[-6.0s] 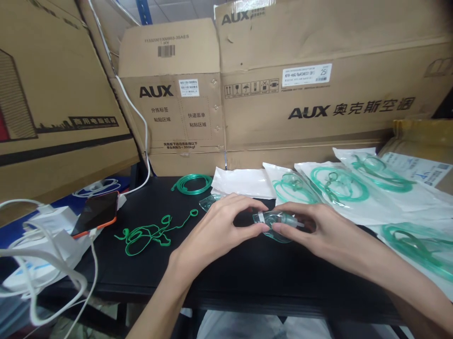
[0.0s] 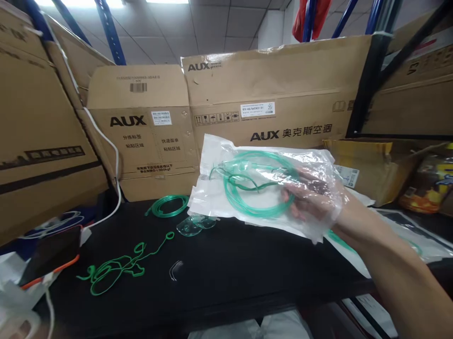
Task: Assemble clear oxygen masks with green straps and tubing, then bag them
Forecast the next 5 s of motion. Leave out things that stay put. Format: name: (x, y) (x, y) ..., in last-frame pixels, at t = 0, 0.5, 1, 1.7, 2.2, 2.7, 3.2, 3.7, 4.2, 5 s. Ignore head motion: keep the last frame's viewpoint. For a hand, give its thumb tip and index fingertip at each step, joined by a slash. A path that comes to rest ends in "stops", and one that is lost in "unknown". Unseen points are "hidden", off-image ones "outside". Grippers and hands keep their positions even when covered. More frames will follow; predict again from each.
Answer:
white and clear plastic bag: (263, 188) (245, 194) (200, 192) (213, 199) (220, 199) (214, 203) stops
coiled green tubing: (260, 184) (260, 193) (298, 171) (292, 174) (282, 181) (249, 258) (250, 268) (253, 273) (254, 265) (261, 266)
clear oxygen mask: (253, 172) (260, 182) (283, 159) (271, 165) (262, 172) (224, 248) (227, 248) (232, 248) (222, 243) hidden
green elastic strap: (241, 182) (248, 192) (295, 180) (284, 181) (272, 187) (241, 254) (239, 265) (238, 270) (237, 258) (243, 253)
right hand: (285, 186)/(290, 195) (282, 193)/(285, 197) (316, 176)/(315, 174) (309, 179)/(307, 176) (299, 185)/(303, 188) (265, 243)/(266, 239) (248, 247)/(244, 251) (257, 251)/(248, 261) (263, 250)/(245, 255) (284, 304)/(274, 288)

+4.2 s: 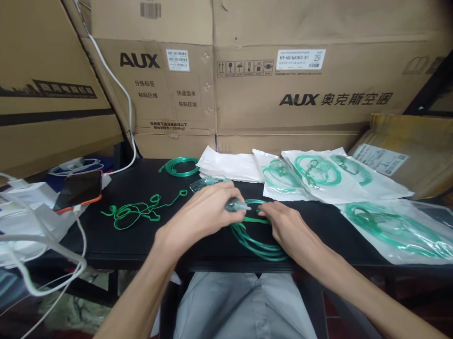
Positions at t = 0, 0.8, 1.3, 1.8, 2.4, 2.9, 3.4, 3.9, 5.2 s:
coiled green tubing: (262, 231) (270, 232) (293, 218) (270, 200) (242, 188) (256, 176) (176, 148) (178, 164) (185, 167)
clear oxygen mask: (235, 205) hidden hidden (217, 207) (217, 207) (217, 207) (217, 207) (217, 207) (219, 210)
green elastic strap: (253, 220) (259, 217) (254, 216) (241, 250) (241, 250) (241, 250) (241, 250) (241, 250) (248, 251)
left hand: (245, 210)/(244, 209) (255, 223)/(257, 220) (245, 201)/(247, 195) (255, 175)/(263, 165) (229, 165)/(228, 161) (245, 174)/(246, 181) (164, 144)/(161, 146) (173, 161)/(167, 159) (198, 164)/(193, 160)
right hand: (275, 219)/(255, 220) (290, 267)/(282, 253) (314, 207)/(305, 214) (281, 171)/(264, 147) (258, 176)/(260, 188) (271, 170)/(278, 179) (187, 140)/(188, 143) (217, 186)/(210, 185) (221, 211)/(215, 209)

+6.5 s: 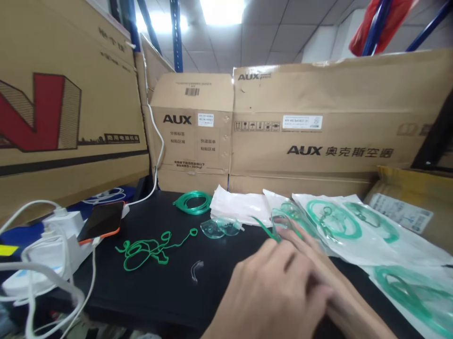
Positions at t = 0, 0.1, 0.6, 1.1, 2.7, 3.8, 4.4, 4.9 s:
clear oxygen mask: (285, 226) (274, 225) (273, 233) (276, 241) (311, 229) (330, 218) (296, 228) (287, 240)
green elastic strap: (268, 232) (288, 259) (277, 275) (279, 279) (263, 253) (214, 249) (172, 269) (177, 278)
left hand: (324, 291)/(307, 282) (304, 272)/(288, 254) (272, 245)/(267, 256) (275, 248)/(266, 257) (267, 253)/(266, 262) (206, 195)/(200, 199) (200, 218)/(191, 216) (194, 268)/(189, 260)
right hand: (277, 224)/(272, 222) (280, 223)/(269, 227) (271, 224)/(270, 230) (267, 234)/(262, 233) (296, 227)/(300, 224) (324, 211)/(330, 209) (286, 230)/(283, 221) (274, 241)/(273, 226)

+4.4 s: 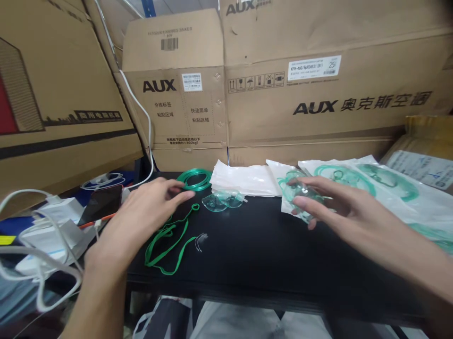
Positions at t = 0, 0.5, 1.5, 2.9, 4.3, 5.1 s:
clear oxygen mask: (303, 196) (292, 209) (286, 213) (267, 218) (267, 215) (281, 226)
green elastic strap: (168, 247) (177, 254) (152, 242) stops
metal nose clip: hidden (284, 200) (278, 209) (265, 212) (262, 206) (268, 220)
left hand: (196, 194)/(188, 194) (196, 242)/(191, 235) (246, 190)/(239, 211) (268, 215)/(271, 217) (267, 210)/(265, 218) (278, 231)/(282, 212)
right hand: (291, 198)/(288, 189) (277, 211)/(276, 196) (272, 222)/(265, 202) (265, 212)/(257, 206) (267, 210)/(260, 203) (271, 213)/(269, 213)

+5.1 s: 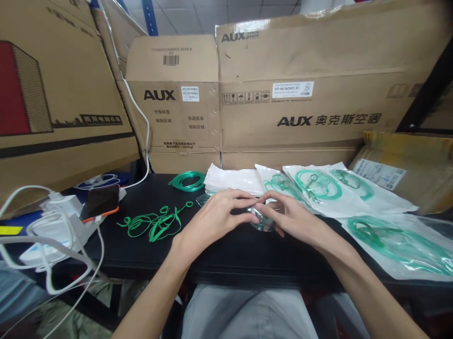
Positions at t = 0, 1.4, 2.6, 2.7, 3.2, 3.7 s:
clear oxygen mask: (263, 216) (258, 223) (254, 213) (253, 208) (234, 202) (229, 201)
metal nose clip: (253, 213) hidden (195, 235) stops
left hand: (260, 219)/(264, 205) (228, 221)/(225, 219) (222, 196)/(223, 187) (223, 197)/(225, 190) (225, 199)/(227, 194) (214, 202)/(216, 191)
right hand: (255, 206)/(254, 207) (254, 225)/(257, 219) (252, 216)/(251, 208) (249, 210)/(252, 203) (238, 204)/(237, 195) (236, 204)/(234, 199)

